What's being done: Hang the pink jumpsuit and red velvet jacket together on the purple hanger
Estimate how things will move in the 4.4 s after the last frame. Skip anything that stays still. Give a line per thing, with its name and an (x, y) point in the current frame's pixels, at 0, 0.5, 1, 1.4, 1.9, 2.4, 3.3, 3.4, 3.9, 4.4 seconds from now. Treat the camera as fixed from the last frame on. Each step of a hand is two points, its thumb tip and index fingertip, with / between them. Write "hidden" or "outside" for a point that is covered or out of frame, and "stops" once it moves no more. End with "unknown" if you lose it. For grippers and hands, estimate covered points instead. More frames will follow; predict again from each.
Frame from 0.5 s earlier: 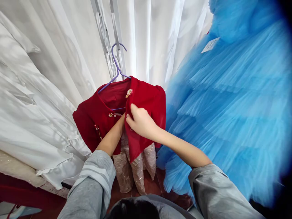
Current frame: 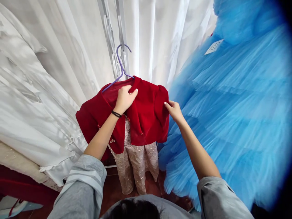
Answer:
red velvet jacket: (130, 114) (131, 115) (124, 117) (121, 115) (126, 115) (126, 118) (126, 114) (126, 117) (129, 113) (132, 118)
right hand: (168, 101)/(167, 98) (170, 101)/(168, 99) (145, 84)/(141, 76) (145, 79)/(144, 73) (140, 94)/(139, 93) (140, 77)/(136, 78) (143, 78)/(143, 77) (152, 85)/(149, 84) (157, 111)/(156, 108) (137, 130)/(135, 124)

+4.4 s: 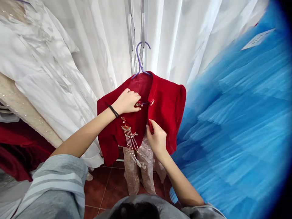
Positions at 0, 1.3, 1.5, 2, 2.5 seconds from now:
left hand: (139, 105)/(138, 102) (131, 103)/(129, 104) (132, 102)/(129, 104) (126, 114)/(124, 112) (127, 133)/(123, 127)
right hand: (148, 125)/(146, 120) (157, 147)/(158, 148) (148, 149)/(149, 149) (152, 150)/(153, 150) unknown

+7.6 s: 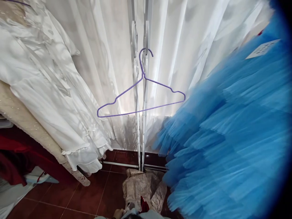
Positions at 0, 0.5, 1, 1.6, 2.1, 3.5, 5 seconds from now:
pink jumpsuit: (141, 190) (141, 190) (139, 178) (135, 155) (143, 147) (143, 144) (144, 136)

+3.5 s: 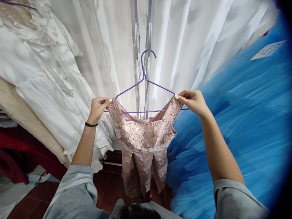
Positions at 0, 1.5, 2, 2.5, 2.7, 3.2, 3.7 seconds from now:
red velvet jacket: hidden hidden hidden (142, 183) (144, 166) (141, 164) (88, 186)
pink jumpsuit: (144, 146) (146, 138) stops

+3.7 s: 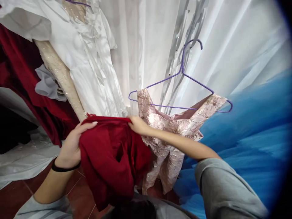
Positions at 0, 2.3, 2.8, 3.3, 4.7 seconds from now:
red velvet jacket: (114, 158) (151, 115) (149, 117) (161, 110) (175, 116)
left hand: (99, 124)/(99, 120) (170, 75)/(160, 83) (168, 86)/(165, 85) (173, 87)/(163, 83) (201, 91)/(199, 99)

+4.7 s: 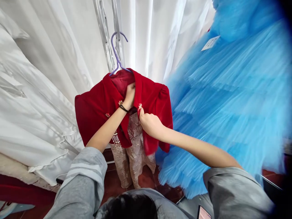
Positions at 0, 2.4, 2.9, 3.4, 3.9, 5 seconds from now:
red velvet jacket: (130, 109) (130, 114) (128, 115) (128, 115) (127, 117) (130, 113)
left hand: (141, 82)/(142, 89) (109, 109)/(114, 118) (112, 115)/(111, 116) (112, 95)/(117, 86) (101, 80)/(100, 86) (118, 109)/(116, 98)

